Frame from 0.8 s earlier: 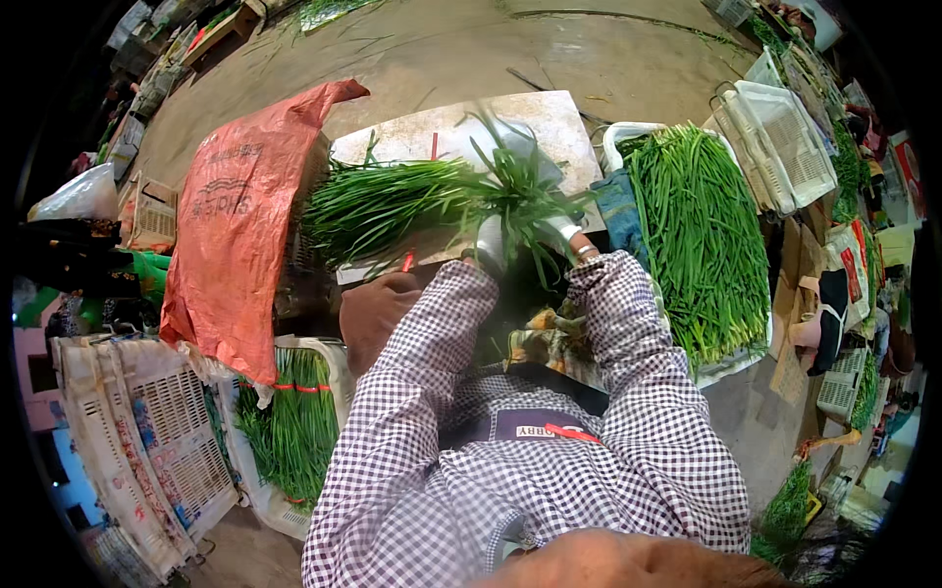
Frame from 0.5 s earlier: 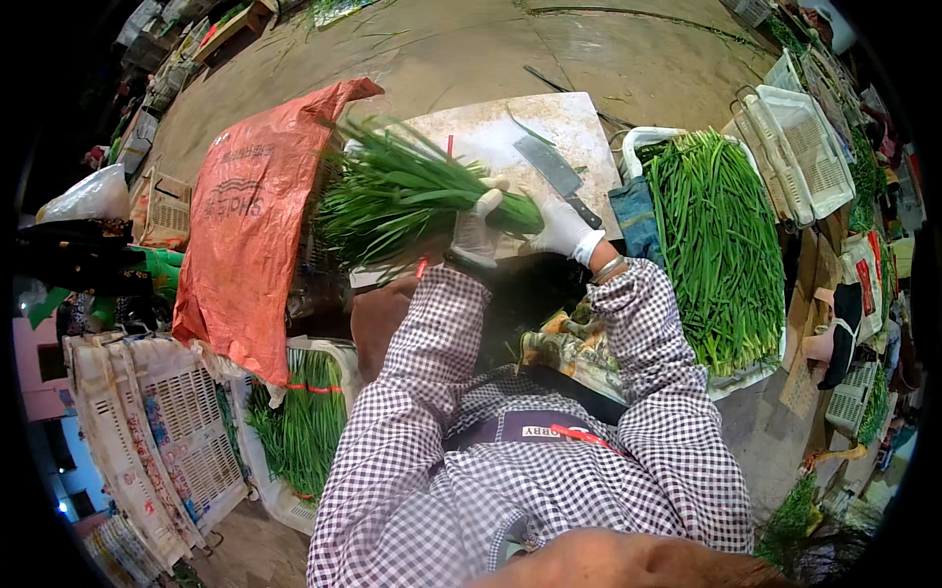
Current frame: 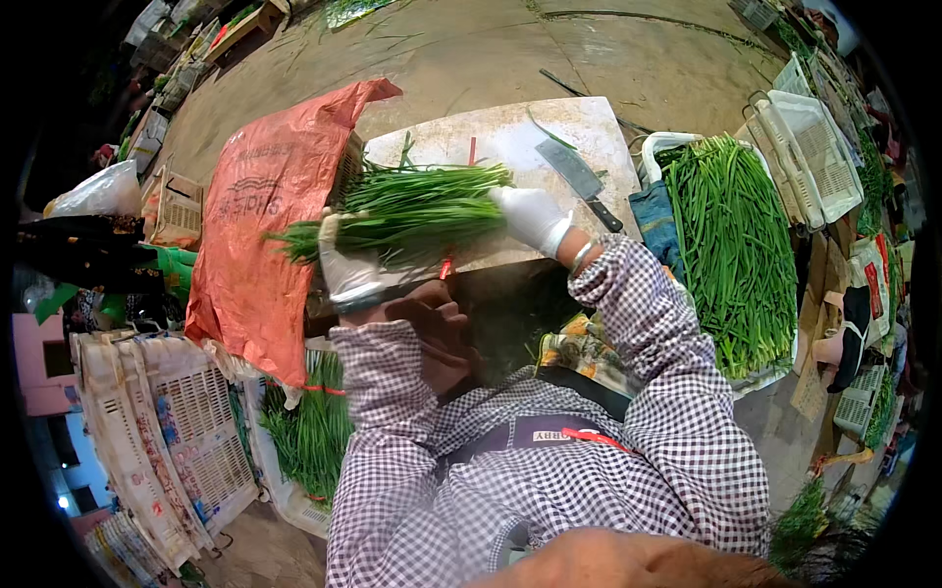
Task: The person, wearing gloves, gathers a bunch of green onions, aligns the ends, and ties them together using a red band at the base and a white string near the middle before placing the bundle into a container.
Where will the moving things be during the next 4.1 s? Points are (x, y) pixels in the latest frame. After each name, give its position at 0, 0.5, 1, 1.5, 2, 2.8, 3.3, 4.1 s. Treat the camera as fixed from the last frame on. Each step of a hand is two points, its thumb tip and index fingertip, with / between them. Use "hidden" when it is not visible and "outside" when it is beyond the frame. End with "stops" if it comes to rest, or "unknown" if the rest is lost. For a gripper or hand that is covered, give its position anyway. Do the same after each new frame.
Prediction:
bunch of green onions: (405, 220) (402, 205) (417, 198) (423, 195) (419, 199) (420, 199) (416, 197) (406, 186)
left hand: (337, 220)/(335, 211) (462, 211)/(448, 163) (460, 215)/(464, 172) (472, 234)/(472, 170) (475, 232)/(478, 176) (470, 237)/(467, 171) (470, 228)/(469, 173) (461, 214)/(464, 161)
right hand: (496, 210)/(499, 203) (465, 186)/(464, 186) (515, 158)/(515, 149) (500, 176)/(492, 171) (515, 190)/(515, 185) (493, 204)/(498, 202) (477, 220)/(473, 185) (469, 188)/(468, 171)

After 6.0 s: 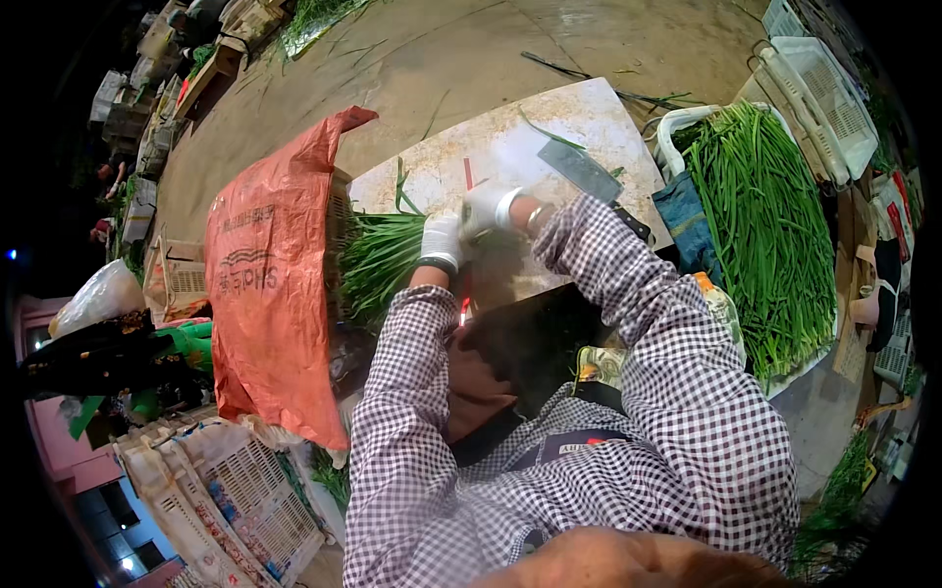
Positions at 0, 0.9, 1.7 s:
red tie band: (468, 175) (469, 212) (474, 222)
right hand: (467, 203)/(480, 194) (463, 206)/(464, 198) (507, 243)/(515, 234)

